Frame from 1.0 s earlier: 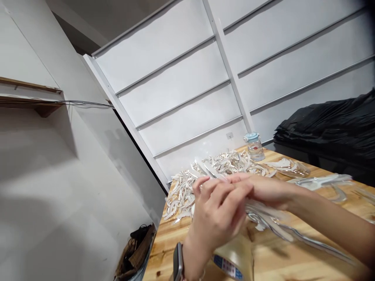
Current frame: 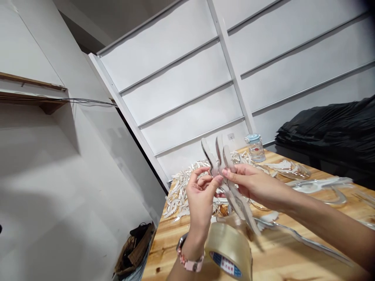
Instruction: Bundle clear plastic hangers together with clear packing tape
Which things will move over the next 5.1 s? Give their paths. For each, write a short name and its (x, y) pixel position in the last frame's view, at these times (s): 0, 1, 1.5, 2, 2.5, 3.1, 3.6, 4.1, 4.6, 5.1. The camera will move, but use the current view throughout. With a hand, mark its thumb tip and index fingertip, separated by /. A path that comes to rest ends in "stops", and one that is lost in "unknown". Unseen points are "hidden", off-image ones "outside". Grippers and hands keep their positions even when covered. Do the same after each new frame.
bunch of wavy clear plastic hangers: (229, 186) (221, 182) (224, 181) (226, 182) (221, 181) (213, 186) (213, 177) (214, 179) (217, 182) (216, 183)
left hand: (220, 175)/(209, 169) (216, 177)/(215, 174) (220, 177)/(217, 177) (222, 176)/(221, 177) (217, 175)/(216, 179) (207, 177)/(208, 181) (209, 179)/(210, 183) (210, 177)/(215, 184) (215, 177)/(220, 181) (212, 178)/(217, 183)
right hand: (220, 171)/(214, 178) (223, 172)/(214, 174) (222, 184)/(221, 188) (222, 181)/(222, 188) (219, 181)/(225, 182) (212, 182)/(211, 180) (212, 188)/(205, 182) (214, 185)/(206, 189) (214, 191)/(210, 193) (215, 191)/(219, 198)

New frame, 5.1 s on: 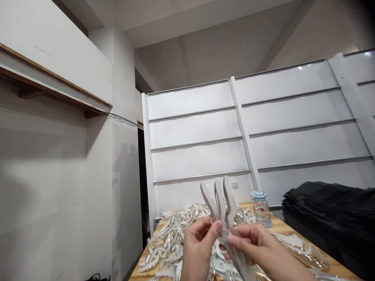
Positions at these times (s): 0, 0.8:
right hand: (225, 238)/(226, 251) (224, 238)/(237, 260)

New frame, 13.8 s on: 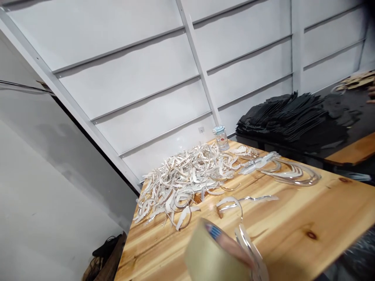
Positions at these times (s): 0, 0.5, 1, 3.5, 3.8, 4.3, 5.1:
roll of clear packing tape: hidden hidden (215, 231) (207, 226) (207, 226) stops
bunch of wavy clear plastic hangers: hidden hidden hidden (257, 245) (257, 245) (254, 255) (255, 257)

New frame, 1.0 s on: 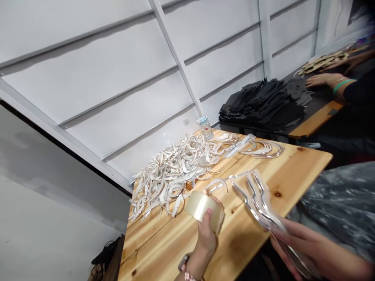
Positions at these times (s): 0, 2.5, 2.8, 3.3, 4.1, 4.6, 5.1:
roll of clear packing tape: (205, 211) (198, 209) stops
bunch of wavy clear plastic hangers: hidden (233, 210) (233, 210) (232, 219) (234, 220) (233, 221) (230, 222)
left hand: (209, 209)/(216, 206) (188, 194)/(198, 192) (187, 193)/(199, 193) (185, 194)/(198, 193) (185, 194)/(200, 194) stops

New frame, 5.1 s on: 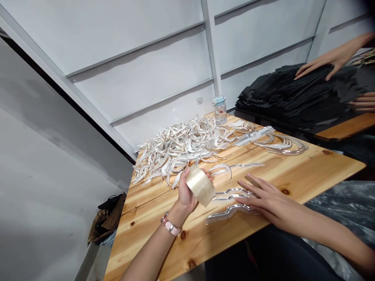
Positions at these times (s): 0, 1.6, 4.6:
bunch of wavy clear plastic hangers: (236, 203) (239, 202) (242, 208)
left hand: (189, 167)/(204, 172) (190, 169)/(206, 173) (213, 187)/(214, 184)
right hand: (256, 204)/(236, 199) (246, 230)/(239, 207) (268, 235)/(241, 225)

